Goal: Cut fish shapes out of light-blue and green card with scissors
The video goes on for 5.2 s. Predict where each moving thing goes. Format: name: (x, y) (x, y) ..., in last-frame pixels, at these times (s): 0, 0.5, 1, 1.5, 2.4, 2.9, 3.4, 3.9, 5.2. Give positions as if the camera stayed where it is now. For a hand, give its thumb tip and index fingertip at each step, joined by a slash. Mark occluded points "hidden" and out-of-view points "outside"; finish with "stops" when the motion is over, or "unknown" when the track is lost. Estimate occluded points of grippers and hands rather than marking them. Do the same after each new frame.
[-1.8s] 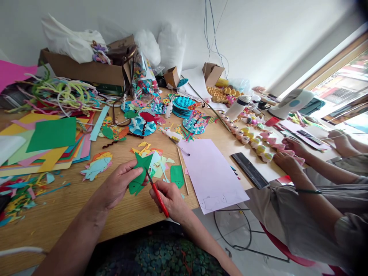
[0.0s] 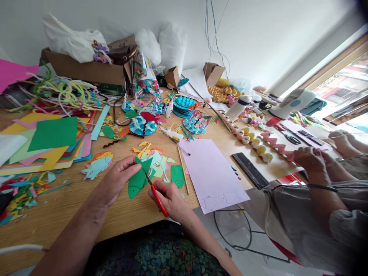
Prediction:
red-handled scissors: (156, 193) (159, 198) stops
green card fish: (140, 178) (146, 177) (150, 176) (151, 175) (154, 176) (154, 175) (152, 177) (154, 177) (155, 178)
right hand: (147, 191)/(157, 200) (146, 186)/(150, 201) (146, 184)/(145, 199) (145, 185)/(143, 199) (146, 186)/(149, 202) (148, 186)/(150, 201) (145, 189)/(144, 200) (147, 189)/(152, 202) (149, 188)/(154, 200)

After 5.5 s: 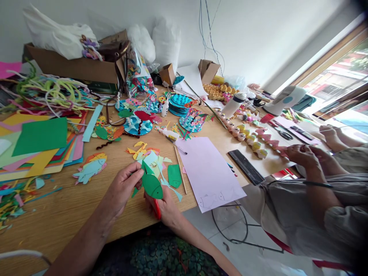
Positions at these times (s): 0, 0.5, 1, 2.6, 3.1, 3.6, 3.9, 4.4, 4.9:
red-handled scissors: (156, 205) (157, 206) (156, 203) (158, 151) (150, 154) (149, 157) (143, 186) (138, 186) (139, 184)
green card fish: (151, 182) (151, 184) (151, 183) (127, 175) (113, 170) (100, 165) (94, 164) (99, 165) (103, 165)
green card offcut strip: hidden hidden hidden (139, 183) (129, 191) stops
left hand: (146, 171)/(141, 181) (147, 172)/(141, 181) (149, 170)/(142, 179) (122, 153)/(125, 152) unknown
right hand: (147, 191)/(150, 202) (147, 191)/(148, 201) (145, 183)/(139, 194) (143, 160)/(151, 156) (132, 159)/(142, 156) (135, 160)/(142, 161) (132, 182)/(141, 192) (131, 182)/(137, 191) (130, 180)/(135, 189)

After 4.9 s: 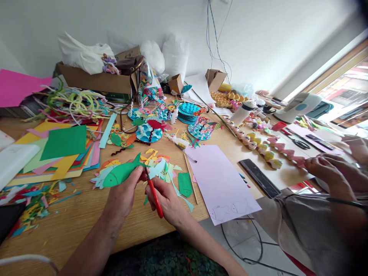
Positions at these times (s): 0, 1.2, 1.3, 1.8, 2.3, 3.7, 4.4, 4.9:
red-handled scissors: (154, 192) (156, 195) (156, 195) (157, 197) stops
left hand: (144, 166)/(143, 168) (145, 170)/(147, 172) (146, 171)/(147, 172) (144, 174)/(147, 175) (146, 176)/(148, 177) (146, 180)/(149, 180) (146, 178)/(144, 175) (147, 179)/(146, 178)
right hand: (146, 187)/(150, 197) (148, 189)/(156, 202) (148, 190)/(157, 202) (146, 193)/(160, 204) (148, 196)/(160, 206) (151, 197)/(162, 206) stops

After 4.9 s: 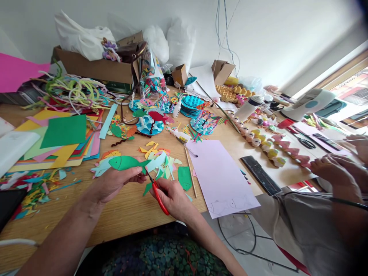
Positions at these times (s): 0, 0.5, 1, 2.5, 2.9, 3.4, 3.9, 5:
red-handled scissors: (156, 191) (156, 191) (164, 190) (161, 187) (162, 187) (164, 189) stops
green card fish: (127, 163) (127, 163) (134, 167) (135, 171) (140, 170) (144, 177) (149, 180) (149, 180)
left hand: (146, 170)/(145, 170) (147, 170)/(146, 170) (133, 159)/(138, 158) (147, 162)/(142, 165) (149, 160)/(145, 164) (153, 162)/(149, 167) (156, 164)/(150, 171) (156, 163)/(149, 170)
right hand: (151, 188)/(160, 197) (151, 188)/(160, 197) (157, 187)/(167, 195) (151, 184)/(158, 193) (152, 183)/(157, 192) (156, 183)/(158, 193) (158, 181)/(158, 193) (154, 181)/(160, 194)

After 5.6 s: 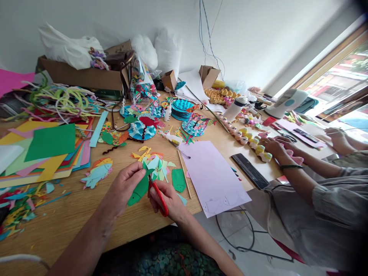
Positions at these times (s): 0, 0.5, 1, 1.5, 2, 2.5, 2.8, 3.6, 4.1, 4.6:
red-handled scissors: (157, 195) (158, 196) (156, 197) (156, 198) (156, 198) (156, 199) (156, 199) (159, 184) (156, 186) (149, 187)
green card fish: (139, 189) (138, 190) (136, 192) (133, 193) (130, 196) (127, 197) (127, 197) (132, 185) (133, 178) (124, 203)
left hand: (149, 170)/(141, 178) (148, 171)/(143, 179) (147, 172)/(142, 182) (146, 173)/(138, 181) (146, 175)/(143, 182) (146, 179)/(145, 183) (146, 180)/(145, 184) (145, 170)/(142, 173) (141, 167)/(138, 166) (131, 189)/(128, 185)
right hand: (147, 187)/(154, 199) (147, 188)/(156, 201) (145, 191)/(153, 202) (144, 193)/(154, 203) (145, 194)/(154, 204) (147, 195)/(155, 205) (146, 195)/(156, 205) (154, 176)/(152, 189) (148, 182)/(155, 188) (146, 182)/(150, 192)

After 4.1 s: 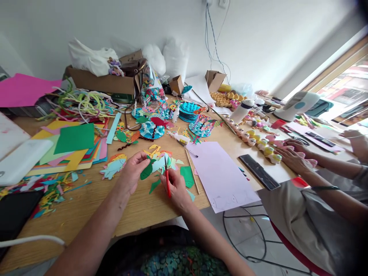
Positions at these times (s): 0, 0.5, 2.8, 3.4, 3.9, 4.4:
red-handled scissors: (167, 178) (160, 181) (156, 196) stops
green card fish: (147, 170) (139, 192) (140, 194) (151, 180) (151, 178) (149, 176)
left hand: (155, 160)/(151, 160) (146, 180)/(142, 176) (140, 182)/(132, 181) (144, 175)/(138, 173) (135, 172)/(137, 169) (146, 180)/(138, 178)
right hand: (159, 175)/(166, 182) (157, 176)/(161, 186) outside (153, 183)/(159, 188) (158, 179)/(165, 186) (166, 172)/(169, 177)

